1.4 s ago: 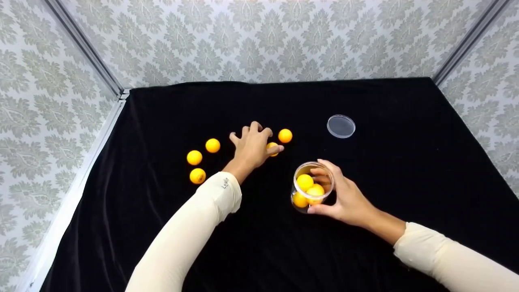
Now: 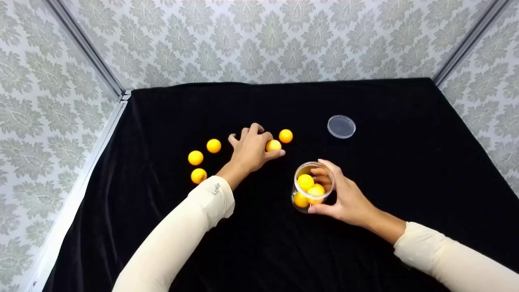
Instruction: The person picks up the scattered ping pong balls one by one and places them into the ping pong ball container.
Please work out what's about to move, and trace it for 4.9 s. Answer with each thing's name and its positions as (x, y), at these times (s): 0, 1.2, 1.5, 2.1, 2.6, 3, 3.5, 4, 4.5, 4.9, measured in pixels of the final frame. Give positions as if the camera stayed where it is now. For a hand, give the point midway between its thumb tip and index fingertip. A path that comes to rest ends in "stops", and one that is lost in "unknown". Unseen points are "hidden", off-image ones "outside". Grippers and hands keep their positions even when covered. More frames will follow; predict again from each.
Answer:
orange ping pong ball: (274, 148) (307, 161) (313, 167) (319, 173) (319, 174) (319, 179) stops
left hand: (274, 146) (308, 161) (313, 167) (319, 173) (319, 174) (319, 173) (314, 162) (297, 140) (286, 128) (284, 130)

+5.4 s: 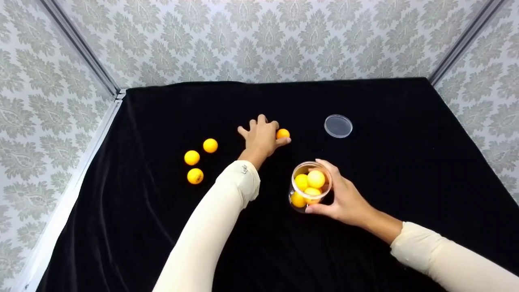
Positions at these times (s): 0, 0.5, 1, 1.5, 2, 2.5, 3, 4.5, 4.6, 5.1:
orange ping pong ball: (282, 135) (283, 135) (284, 137) (282, 136) (284, 137) (294, 147) (299, 160) (302, 183) stops
left hand: (279, 133) (283, 133) (283, 134) (281, 134) (285, 136) (295, 145) (302, 160) (304, 173) (301, 172) (276, 166)

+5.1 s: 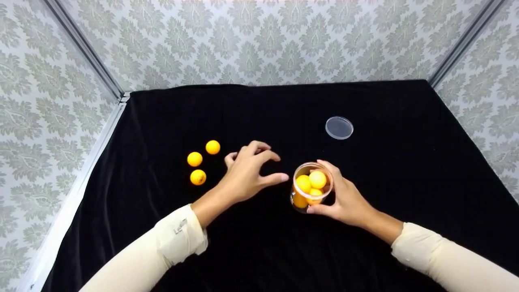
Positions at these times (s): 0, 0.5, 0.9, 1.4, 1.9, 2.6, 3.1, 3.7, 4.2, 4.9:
orange ping pong ball: (198, 177) (198, 177) (198, 177) (198, 177) (198, 178) (205, 175) (224, 172) (270, 171) (297, 171) (314, 177)
left hand: (278, 167) (237, 168) (210, 168) (200, 170) (197, 176) (205, 174) (224, 173) (269, 172) (295, 172) (312, 177)

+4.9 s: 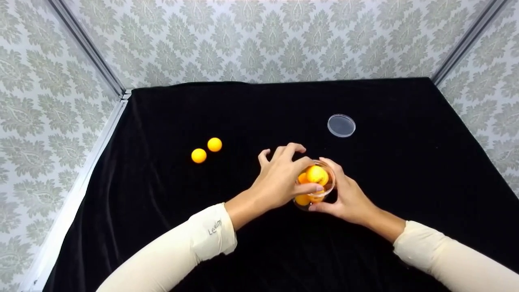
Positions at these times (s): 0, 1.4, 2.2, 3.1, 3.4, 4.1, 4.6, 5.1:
orange ping pong ball: (214, 144) (214, 144) (214, 144) (214, 144) (214, 144) (215, 145) (238, 145) (270, 153)
left hand: (314, 175) (296, 156) (250, 131) (216, 134) (215, 142) (216, 145) (239, 146) (272, 153)

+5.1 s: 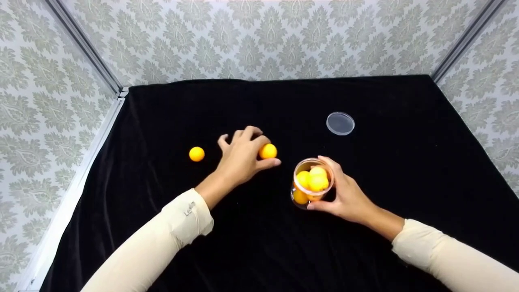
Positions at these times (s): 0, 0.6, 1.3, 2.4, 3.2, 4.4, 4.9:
orange ping pong ball: (268, 152) (299, 163) (308, 167) stops
orange ping pong ball: (196, 154) (196, 154) (196, 154) (196, 154) (196, 154) (198, 153) (209, 152)
left hand: (270, 151) (302, 163) (308, 167) (277, 157) (205, 144) (198, 152) (209, 150)

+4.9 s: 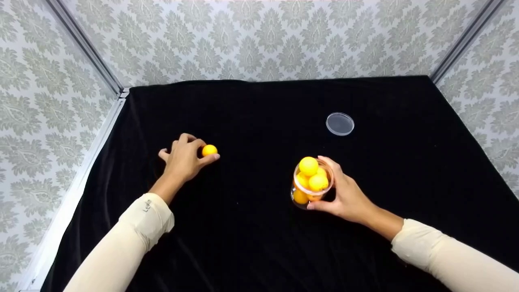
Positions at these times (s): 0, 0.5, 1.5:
orange ping pong ball: (209, 152) (245, 149) (304, 179)
left hand: (209, 150) (245, 148) (302, 179)

